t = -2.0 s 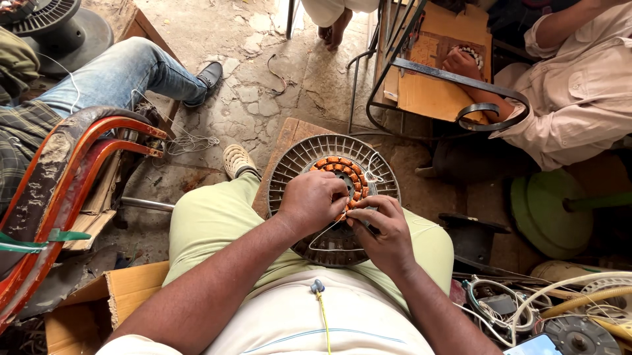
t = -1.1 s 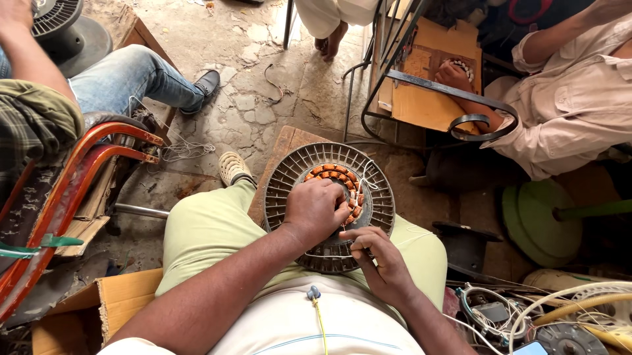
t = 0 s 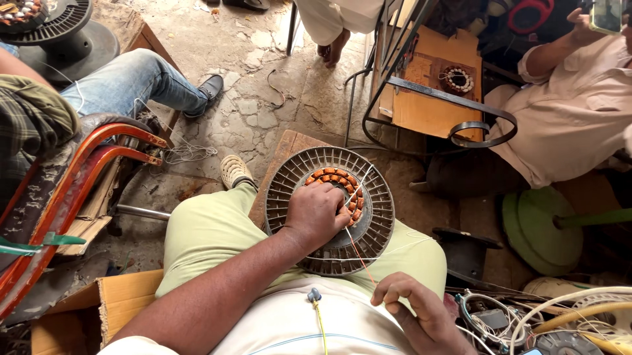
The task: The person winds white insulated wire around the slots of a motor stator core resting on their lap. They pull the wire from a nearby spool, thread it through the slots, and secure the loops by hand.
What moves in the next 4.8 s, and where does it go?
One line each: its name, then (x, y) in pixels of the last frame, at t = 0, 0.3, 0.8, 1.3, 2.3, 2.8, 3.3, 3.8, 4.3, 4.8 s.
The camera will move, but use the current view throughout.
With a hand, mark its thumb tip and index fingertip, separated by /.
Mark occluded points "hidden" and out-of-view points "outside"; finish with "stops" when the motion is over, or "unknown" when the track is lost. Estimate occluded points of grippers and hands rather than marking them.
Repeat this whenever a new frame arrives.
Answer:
white insulated wire: (354, 245) (356, 245) (365, 248) (383, 214) (343, 259) (351, 262) (340, 263) (342, 265) (349, 267) (350, 265)
left hand: (344, 208)/(335, 209) (344, 208)/(335, 209) (342, 208)/(334, 209) (343, 207)/(335, 207) (343, 207)/(335, 202) (351, 250)/(354, 238) (331, 253)/(334, 243) (331, 258)/(331, 249) (336, 264)/(339, 249) (340, 276)/(345, 266)
right hand: (388, 307)/(390, 305) (417, 332)/(418, 331) outside/(474, 354) (411, 262)/(413, 253) (355, 267)/(356, 258) (361, 266)/(362, 260) (362, 278)/(355, 266) (362, 275)/(362, 266) (363, 270)/(362, 261) (358, 268)/(360, 258)

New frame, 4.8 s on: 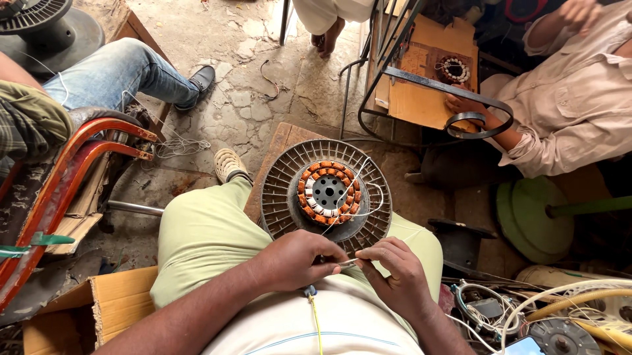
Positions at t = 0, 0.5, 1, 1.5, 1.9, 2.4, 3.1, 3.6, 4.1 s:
white insulated wire: (349, 261) (365, 247) (382, 219) (357, 169) (330, 172) (321, 180) (326, 221) (351, 219) (357, 255)
left hand: (339, 273)/(343, 263) (322, 259)/(325, 251) (315, 243)/(319, 240) (294, 223)/(300, 220) (281, 223)/(284, 217) (280, 222)/(280, 218) (291, 226)/(290, 212) (309, 245)/(310, 233) (335, 263)/(357, 242)
right hand: (357, 264)/(359, 254) (423, 246)/(424, 238) (472, 196)/(471, 189) (418, 111)/(419, 104) (359, 126)/(352, 115) (385, 148)/(383, 132) (361, 231)/(369, 209) (370, 238)/(373, 233) (375, 291)/(373, 286)

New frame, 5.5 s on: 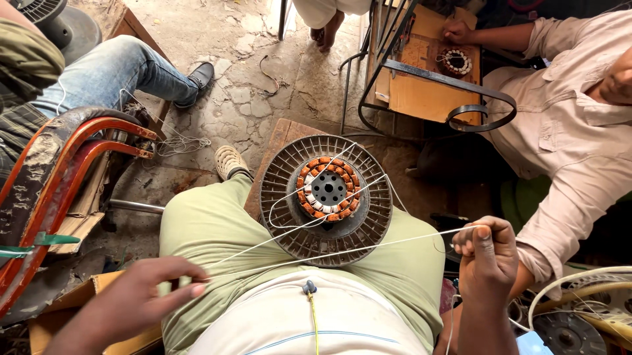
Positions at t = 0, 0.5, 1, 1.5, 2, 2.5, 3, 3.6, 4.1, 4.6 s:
white insulated wire: (336, 253) (315, 253) (328, 243) (342, 256) (356, 245) (350, 214) (359, 211) (357, 216) (356, 219) (372, 213)
left hand: (206, 289)/(206, 278) (78, 275)/(58, 295) (282, 266)/(277, 261) (301, 272)/(298, 265) (202, 268)/(196, 263) (279, 275)/(276, 269) (275, 270)/(269, 264) (274, 272)/(270, 265) (266, 276)/(267, 269) (219, 221)/(193, 184)
right hand: (483, 229)/(477, 228) (522, 220)/(517, 224) (367, 270)/(357, 251) (433, 246)/(419, 240) (619, 233)/(601, 229) (478, 196)/(487, 182) (499, 216)/(533, 194) (475, 233)/(482, 210) (485, 224)/(492, 198) (594, 240)/(538, 209)

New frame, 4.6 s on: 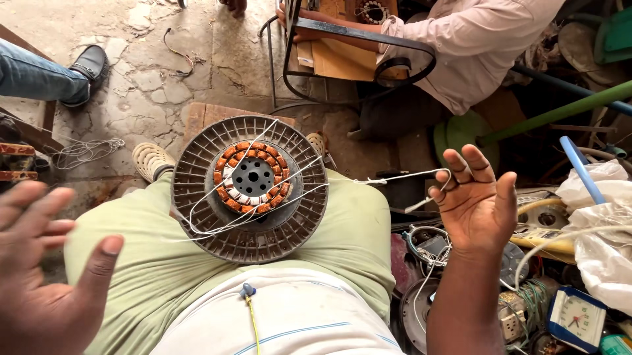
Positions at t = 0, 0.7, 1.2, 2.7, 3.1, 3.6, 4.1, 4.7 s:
white insulated wire: (311, 190) (287, 248) (271, 224) (270, 221) (301, 236) (255, 229) (307, 242) (268, 225)
left hand: (119, 241)/(72, 206) (268, 269)/(281, 258) (209, 255)/(209, 251) (231, 238)/(225, 217) (284, 262)/(293, 228) (237, 254)/(231, 249) (256, 278)/(251, 275) (281, 278)/(276, 275)
right hand: (514, 175)/(465, 155) (418, 248)/(372, 199) (347, 198)/(345, 191) (313, 199)/(310, 194) (332, 223)/(333, 220) (376, 179)/(378, 158) (383, 217)/(375, 210) (330, 257)/(314, 232)

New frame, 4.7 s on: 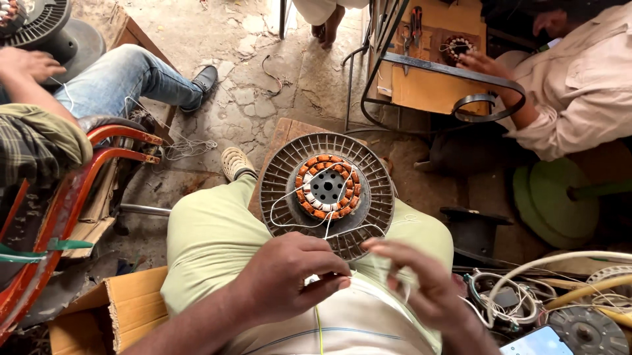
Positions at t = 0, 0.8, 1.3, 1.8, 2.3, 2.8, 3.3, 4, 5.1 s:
white insulated wire: (341, 233) (391, 261) (341, 238) (349, 220) (356, 217) (359, 216) (364, 212) (365, 216) (352, 225)
left hand: (346, 284)/(342, 280) (326, 280)/(322, 276) (353, 289)/(353, 283) (328, 225)/(334, 212) (325, 214)/(333, 210) (339, 212)/(341, 207) (333, 207)/(339, 202) (335, 206)/(336, 202) (337, 210)/(333, 199)
right hand: (389, 277)/(377, 249) (593, 217)/(581, 218) (389, 264)/(386, 224) (361, 251)/(356, 239) (374, 238)/(370, 231) (378, 234)/(372, 227) (387, 230)/(382, 222) (385, 233)/(384, 222) (366, 247)/(365, 248)

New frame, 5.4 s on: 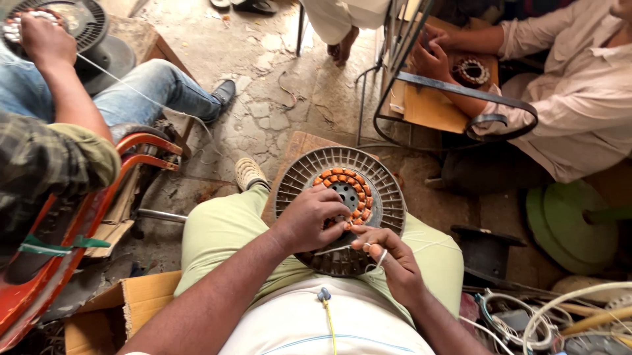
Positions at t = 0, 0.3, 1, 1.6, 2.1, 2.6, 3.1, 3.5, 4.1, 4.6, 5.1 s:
white insulated wire: (346, 246) (350, 232) (350, 235) (349, 234) (350, 235) (345, 236) (348, 237) (382, 227) (341, 253) (373, 215) (377, 217)
left hand: (343, 225)/(345, 216) (342, 232)/(351, 217) (342, 238)/(347, 216) (342, 240)/(345, 213) (344, 239)/(342, 221) (337, 238)/(337, 222) (342, 241)/(341, 223) (340, 247)/(339, 230) (315, 272)/(313, 265) (328, 276)/(324, 271) (308, 263)/(306, 259)
right hand: (374, 248)/(365, 249) (373, 245)/(362, 247) (372, 247)/(364, 246) (365, 251)/(358, 254) (368, 249)/(359, 250) (356, 255)/(348, 256) (370, 259)/(361, 258) (436, 231)/(433, 229) (366, 268)/(363, 248) (356, 278)/(360, 271) (373, 283)/(376, 276)

